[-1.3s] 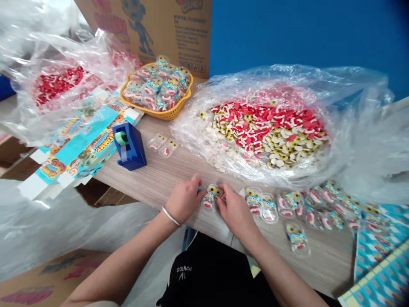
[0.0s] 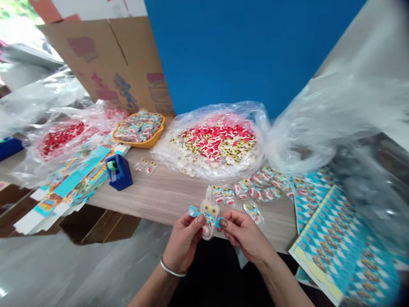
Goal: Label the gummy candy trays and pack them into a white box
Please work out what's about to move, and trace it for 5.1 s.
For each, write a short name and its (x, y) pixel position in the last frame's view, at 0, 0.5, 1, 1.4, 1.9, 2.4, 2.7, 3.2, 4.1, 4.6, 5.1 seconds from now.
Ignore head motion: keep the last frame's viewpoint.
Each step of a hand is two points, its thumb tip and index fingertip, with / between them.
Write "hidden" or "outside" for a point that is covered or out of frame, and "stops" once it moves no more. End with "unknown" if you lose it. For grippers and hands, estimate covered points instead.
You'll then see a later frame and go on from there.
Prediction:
clear gummy candy tray: (208, 219) (244, 237) (247, 224) (243, 229) (241, 193) (242, 187) stops
blue printed label strip: (207, 218) (236, 230) (243, 221) (241, 228) (240, 193) (243, 185) stops
blue printed label strip: hidden hidden hidden hidden hidden hidden hidden hidden (332, 260) (347, 265) (315, 241)
sheet of blue labels with yellow backing: (332, 243) (332, 243) (332, 243) (332, 243) (332, 243) (334, 232) (328, 232) (335, 236) (331, 237) (333, 231) (315, 223)
left hand: (205, 218)/(205, 220) (251, 233)/(247, 232) (240, 217)/(237, 220) (246, 226)/(242, 224) (247, 202)/(236, 192) (281, 229)/(280, 220) (316, 261)/(310, 247) (332, 264)/(321, 260) (321, 258)/(332, 256) (337, 259)/(344, 268) (295, 219)/(314, 247)
right hand: (220, 220)/(222, 227) (244, 232)/(239, 232) (257, 226)/(252, 228) (250, 230)/(246, 233) (247, 191)/(249, 188) (334, 237)/(326, 230) (340, 256)/(335, 247) (330, 267)/(322, 257) (347, 260)/(338, 262) (364, 279)/(368, 273) (329, 249)/(329, 243)

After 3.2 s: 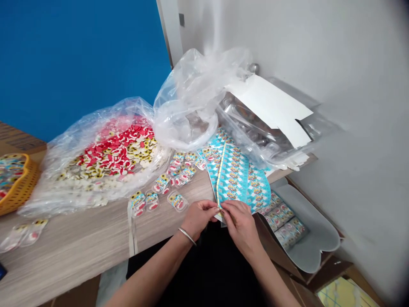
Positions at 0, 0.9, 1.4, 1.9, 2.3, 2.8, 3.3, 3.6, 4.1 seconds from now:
clear gummy candy tray: (34, 232) (34, 232) (34, 232) (34, 232) (34, 232) (59, 236) (88, 241) (106, 244) (97, 241)
clear gummy candy tray: (14, 237) (14, 237) (14, 237) (14, 237) (14, 237) (52, 245) (93, 252) (94, 247) (93, 248)
blue printed label strip: hidden (226, 204) (222, 206) (195, 205) (26, 246) outside (2, 284) (68, 255) (100, 253)
sheet of blue labels with yellow backing: (235, 181) (235, 182) (231, 179) (222, 180) stops
left hand: (223, 209)/(221, 209) (217, 209)/(223, 202) (218, 205)/(226, 207) (180, 197)/(199, 209) (22, 264)/(37, 260) outside outside/(4, 300) (52, 276)/(65, 273) (91, 257)/(98, 265)
right hand: (224, 211)/(220, 206) (232, 198)/(232, 202) (228, 210)/(226, 205) (204, 205)/(201, 202) (82, 249)/(67, 245) (21, 259)/(9, 255) (100, 261)/(76, 257) (109, 251)/(95, 234) (109, 243)/(106, 234)

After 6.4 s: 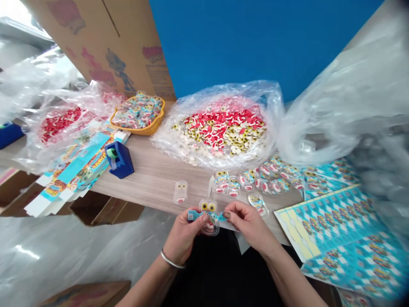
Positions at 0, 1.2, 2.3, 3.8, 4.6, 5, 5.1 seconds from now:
clear gummy candy tray: (208, 217) (245, 216) (236, 182) stops
blue printed label strip: (207, 217) (244, 215) (236, 180) stops
blue printed label strip: hidden hidden hidden hidden hidden (332, 234) (355, 241)
sheet of blue labels with yellow backing: (320, 217) (320, 217) (327, 217) (346, 223) (339, 220) (338, 221) (326, 217)
left hand: (209, 215)/(206, 216) (242, 212)/(239, 212) (276, 199)/(278, 194) (327, 238)/(323, 236) (323, 236)/(320, 234) (323, 241)/(329, 242) (320, 243)/(321, 243)
right hand: (224, 213)/(226, 220) (257, 216)/(251, 219) (324, 230)/(324, 221) (340, 237)/(328, 239) (336, 235)/(326, 237) (347, 237)/(336, 238) (374, 248)/(362, 248)

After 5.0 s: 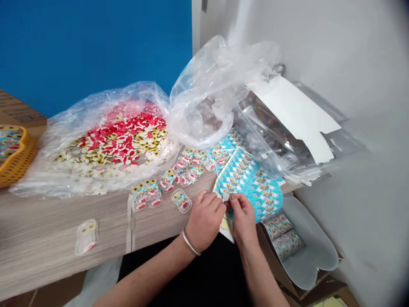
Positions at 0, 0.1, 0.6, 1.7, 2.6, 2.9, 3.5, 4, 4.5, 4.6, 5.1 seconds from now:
clear gummy candy tray: (86, 236) (86, 236) (86, 236) (86, 236) (86, 236) (86, 236) (86, 236) (86, 236) (74, 246) (70, 247) (63, 249)
blue printed label strip: (227, 198) (237, 196) (205, 202) (63, 257) (84, 238) (80, 236) (85, 252) (79, 235) (77, 244) (76, 246) (79, 249)
sheet of blue labels with yellow backing: (238, 182) (233, 183) (220, 198) stops
left hand: (220, 209)/(225, 207) (222, 210)/(225, 209) (193, 202)/(207, 208) (47, 261)/(54, 275) (74, 241)/(57, 262) (70, 238)/(56, 261) (69, 255)/(66, 270) (63, 239)/(60, 255) (60, 251)/(65, 264) (59, 252)/(65, 264) (67, 254)/(60, 274)
right hand: (233, 195)/(231, 200) (244, 195)/(242, 198) (205, 215)/(198, 213) (70, 250)/(77, 242) (92, 233)/(95, 222) (88, 229)/(95, 219) (90, 249)/(103, 234) (86, 231)/(95, 219) (84, 238)/(89, 230) (82, 239)/(87, 230) (84, 243)/(91, 230)

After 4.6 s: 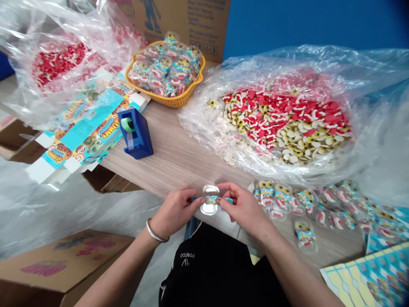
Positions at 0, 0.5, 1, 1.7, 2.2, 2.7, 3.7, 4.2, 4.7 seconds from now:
clear gummy candy tray: (210, 199) (210, 200) (210, 198) (210, 198) (210, 198) (207, 197) (197, 220) (210, 252) outside
blue printed label strip: (212, 200) (211, 203) (209, 216) (212, 214) (212, 210) (207, 198) (194, 221) (211, 261) hidden
left hand: (205, 198)/(200, 207) (204, 201)/(195, 212) (203, 213)/(194, 223) (203, 207)/(202, 214) (201, 203)/(197, 212) (199, 196)/(191, 208) (191, 215)/(192, 214) (207, 231)/(202, 226) (334, 297)/(285, 249)
right hand: (219, 199)/(217, 189) (218, 203)/(217, 190) (219, 215)/(221, 195) (215, 216)/(215, 198) (216, 213)/(215, 197) (216, 196)/(215, 184) (206, 212)/(203, 201) (217, 227)/(218, 214) outside/(341, 285)

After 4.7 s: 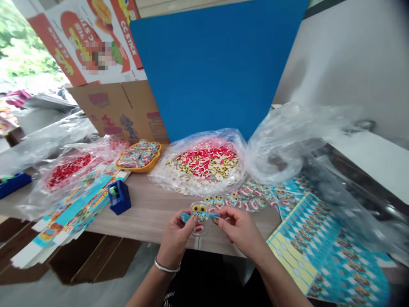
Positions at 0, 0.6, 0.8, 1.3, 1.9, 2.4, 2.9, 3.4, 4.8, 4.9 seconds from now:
clear gummy candy tray: (199, 218) (245, 249) (252, 250) (241, 228) (239, 238) (222, 225) (210, 208) (228, 209) stops
blue printed label strip: (200, 217) (248, 248) (253, 248) (239, 228) (239, 238) (222, 225) (211, 206) (220, 207) stops
sheet of blue labels with yellow backing: (304, 237) (304, 237) (304, 237) (304, 237) (304, 237) (304, 237) (306, 231) (334, 238) (393, 243) (393, 243)
flat white cardboard box: (380, 158) (380, 158) (380, 158) (380, 158) (380, 158) (380, 158) (380, 158) (380, 158) outside outside
left hand: (198, 217)/(193, 215) (232, 235)/(230, 231) (236, 236)/(235, 233) (234, 222)/(226, 220) (235, 227)/(235, 224) (213, 223)/(210, 220) (206, 209)/(200, 204) (281, 250)/(275, 253) (357, 249)/(357, 241) (344, 228)/(343, 215)
right hand: (214, 219)/(214, 219) (241, 236)/(239, 242) (239, 237)/(236, 234) (244, 220)/(237, 219) (236, 233)/(233, 232) (227, 237)/(223, 241) (302, 276)/(291, 252) outside/(378, 287) outside outside/(394, 217)

